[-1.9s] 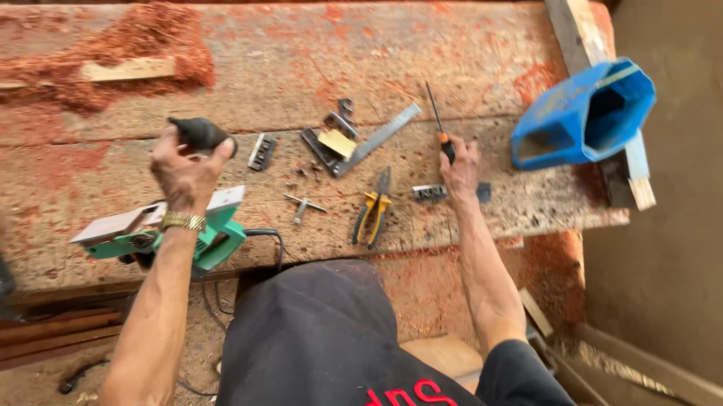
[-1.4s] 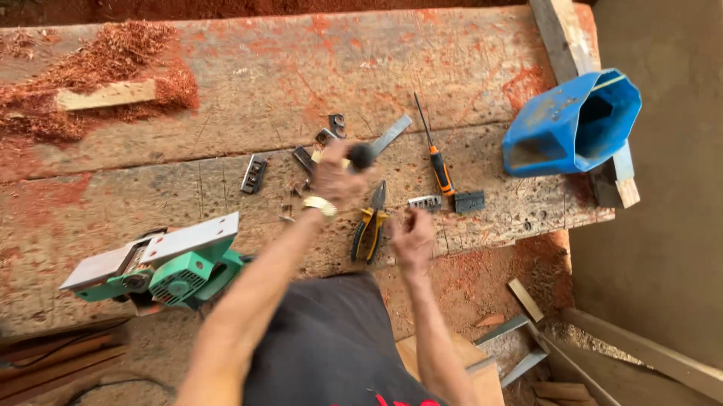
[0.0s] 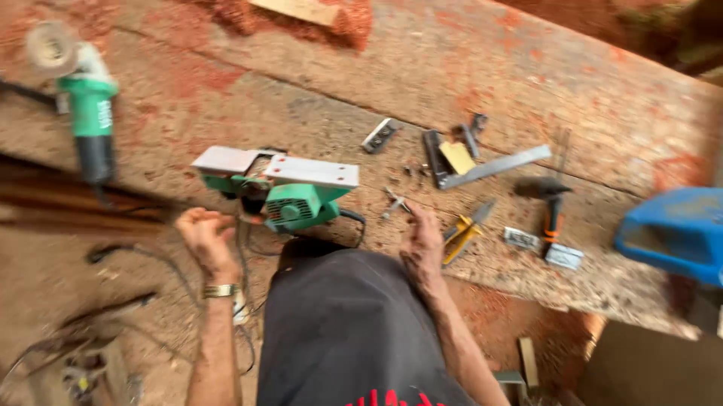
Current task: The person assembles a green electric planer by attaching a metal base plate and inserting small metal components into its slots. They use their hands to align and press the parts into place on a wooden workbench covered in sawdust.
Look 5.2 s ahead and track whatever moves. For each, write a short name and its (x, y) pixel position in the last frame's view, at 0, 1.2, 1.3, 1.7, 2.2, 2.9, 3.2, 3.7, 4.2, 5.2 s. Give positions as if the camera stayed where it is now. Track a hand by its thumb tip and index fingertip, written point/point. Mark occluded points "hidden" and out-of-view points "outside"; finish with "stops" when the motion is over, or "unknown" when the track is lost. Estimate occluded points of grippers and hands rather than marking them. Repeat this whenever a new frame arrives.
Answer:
green electric planer: (280, 189) (314, 201) (316, 192) (307, 182) (315, 187) (298, 195) stops
slotted metal planer blade: (521, 238) (521, 238) (521, 238) (521, 238) (514, 224) (445, 239) (325, 196) (326, 206) (307, 179) (302, 178)
left hand: (206, 217)/(202, 212) (301, 142)/(298, 139) (303, 138)/(302, 136) (293, 129)/(293, 127) (295, 146)/(291, 128) (282, 153)/(276, 134) (282, 153)/(274, 134) stops
right hand: (413, 228)/(410, 220) (355, 233)/(362, 229) (361, 237)/(369, 230) (509, 228)/(531, 229) (507, 227)/(526, 231) (431, 237)/(435, 228) (320, 206)/(327, 192) (327, 212)/(333, 202) (303, 190)/(313, 178) (297, 191)/(309, 179)

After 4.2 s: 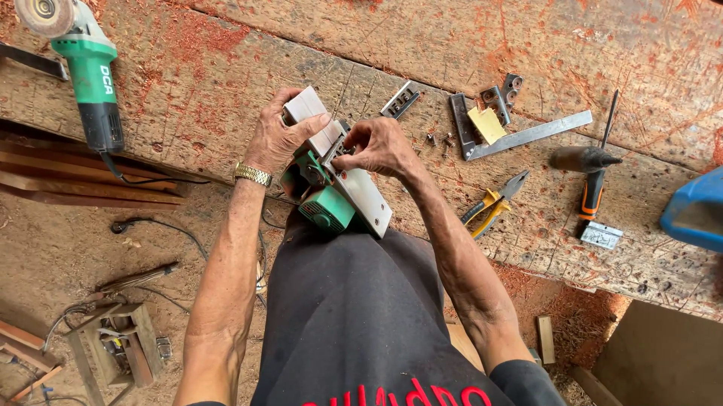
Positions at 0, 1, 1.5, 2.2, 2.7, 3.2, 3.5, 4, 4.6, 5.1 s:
green electric planer: (334, 174) (333, 173) (334, 174) (329, 178) (328, 179) (330, 178) (330, 178) (331, 176) (332, 177) (348, 189)
slotted metal planer blade: (343, 151) (337, 147) (338, 147) (330, 152) (328, 155) (330, 151) (332, 153) (334, 150) (341, 158) (355, 180)
left hand: (326, 121)/(309, 95) (325, 122)/(308, 95) (325, 122)/(308, 97) (324, 125)/(303, 100) (326, 128)/(307, 100) (324, 125)/(308, 99) (324, 127)/(306, 100) (325, 126)/(308, 101) (336, 208)/(266, 183) (334, 236)/(330, 204)
right hand: (339, 163)/(350, 149) (332, 164)/(344, 150) (331, 164)/(344, 153) (331, 164)/(341, 154) (331, 164)/(342, 155) (332, 161)/(342, 154) (333, 165)/(344, 155) (331, 162)/(343, 154) (332, 171)/(349, 151) (340, 185)/(374, 133)

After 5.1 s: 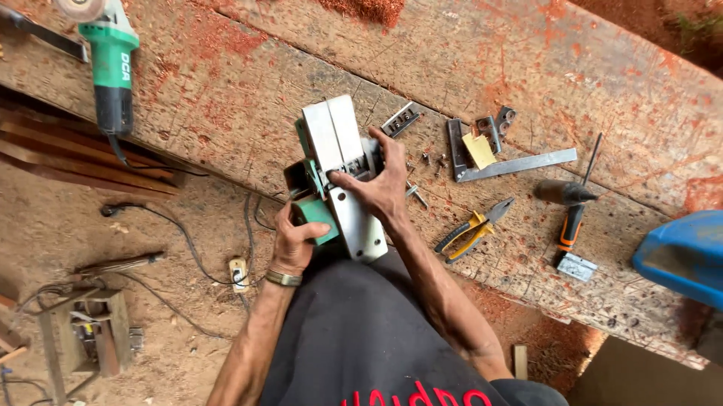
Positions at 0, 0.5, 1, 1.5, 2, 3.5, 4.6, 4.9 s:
green electric planer: (341, 183) (355, 188) (351, 188) (349, 188) (350, 185) (349, 178) stops
slotted metal planer blade: (351, 168) (368, 179) (363, 178) (361, 179) (363, 178) (355, 172) stops
left hand: (323, 226)/(322, 196) (330, 207)/(311, 165) (358, 187)/(332, 149) (353, 174)/(319, 135) (354, 177)/(333, 154) (349, 179)/(330, 153) (346, 173)/(340, 157) (341, 175)/(340, 157)
right hand: (334, 177)/(371, 133) (354, 181)/(391, 147) (393, 175)/(390, 149) (388, 171)/(386, 150) (386, 166)/(384, 148) (367, 171)/(385, 143) (369, 167)/(384, 137) (369, 173)/(385, 141)

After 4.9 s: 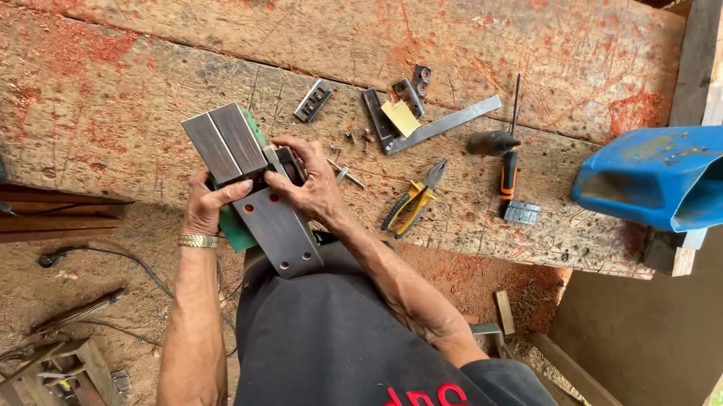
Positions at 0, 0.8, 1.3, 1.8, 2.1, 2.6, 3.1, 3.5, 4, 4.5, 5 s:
green electric planer: (251, 189) (268, 197) (271, 195) (279, 203) (282, 198) (273, 211) (265, 208) (268, 218) (257, 226) (285, 222) (266, 221)
slotted metal planer blade: (253, 180) (264, 184) (266, 179) (274, 187) (277, 180) (264, 185) (267, 195) (266, 194) (266, 210) (290, 216) (269, 220)
dark metal clamp plate with holes: (409, 96) (410, 93) (424, 73) (382, 35) (380, 40) (377, 25) (362, 53) (364, 102) (305, 226) (290, 259) (288, 251)
left hand: (246, 185)/(245, 165) (253, 187)/(251, 179) (253, 184)/(252, 179) (260, 191)/(262, 183) (265, 187)/(262, 175) (251, 197)/(245, 175) (250, 208)/(253, 188) (251, 204)/(251, 185) (244, 212)/(246, 186) (207, 184)/(269, 180) (197, 198)/(260, 185)
right hand: (271, 178)/(279, 140) (418, 85)/(424, 57) (424, 105)/(400, 84) (371, 35)/outside (363, 70)/(393, 8) (354, 50)/(384, 4) (338, 69)/(361, 50) (401, 104)/(342, 89) (298, 261)/(282, 198) (244, 280)/(286, 238) (242, 265)/(282, 235)

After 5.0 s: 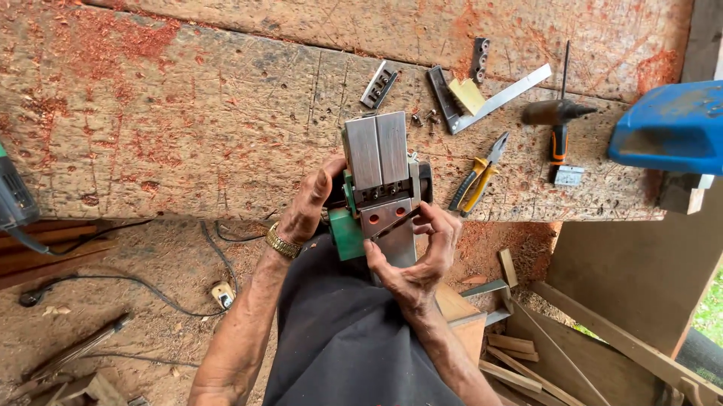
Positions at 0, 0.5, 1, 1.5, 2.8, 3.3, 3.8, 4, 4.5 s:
green electric planer: (380, 194) (379, 189) (374, 184) (373, 172) (383, 188) (386, 188) stops
dark metal clamp plate with holes: (396, 223) (390, 227) (382, 199) (380, 182) (389, 174) (395, 171) stops
small metal bolt: hidden hidden hidden hidden (451, 134) (414, 170) (404, 172) stops
left hand: (321, 176)/(351, 159) (321, 170)/(353, 155) (338, 179)/(351, 154) (374, 193)/(363, 146) (379, 180)/(352, 152) (386, 181)/(356, 157) stops
right hand: (374, 240)/(425, 203) (369, 241)/(418, 208) (358, 212)/(414, 183) (360, 199)/(411, 170) (450, 137)/(453, 136) (420, 175)/(414, 164) (412, 170)/(408, 166) (411, 170)/(409, 165) (411, 176)/(410, 168)

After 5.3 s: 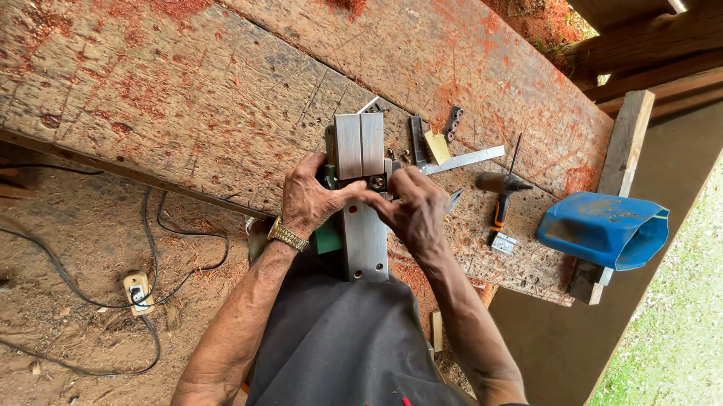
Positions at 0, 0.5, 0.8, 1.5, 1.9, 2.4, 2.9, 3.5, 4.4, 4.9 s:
green electric planer: (359, 196) (361, 195) (359, 193) (352, 185) (353, 184) (355, 181) (356, 192) stops
dark metal clamp plate with holes: (371, 183) (355, 181) (362, 181) hidden hidden hidden hidden (364, 177) stops
left hand: (363, 188)/(336, 165) (361, 186)/(336, 164) (362, 183)/(340, 158) (354, 173)/(341, 144) (360, 172)/(342, 143) (360, 171)/(343, 143) (367, 171)/(342, 143) (361, 179)/(340, 151) (361, 180)/(336, 150) (362, 182)/(339, 155)
right hand: (364, 197)/(399, 196) (370, 174)/(389, 185) (379, 189)/(386, 176) (363, 171)/(375, 170) (363, 171)/(376, 169) (373, 173)/(378, 165) (365, 169)/(380, 167) (373, 186)/(387, 184) (377, 188)/(383, 171) (373, 183)/(386, 175)

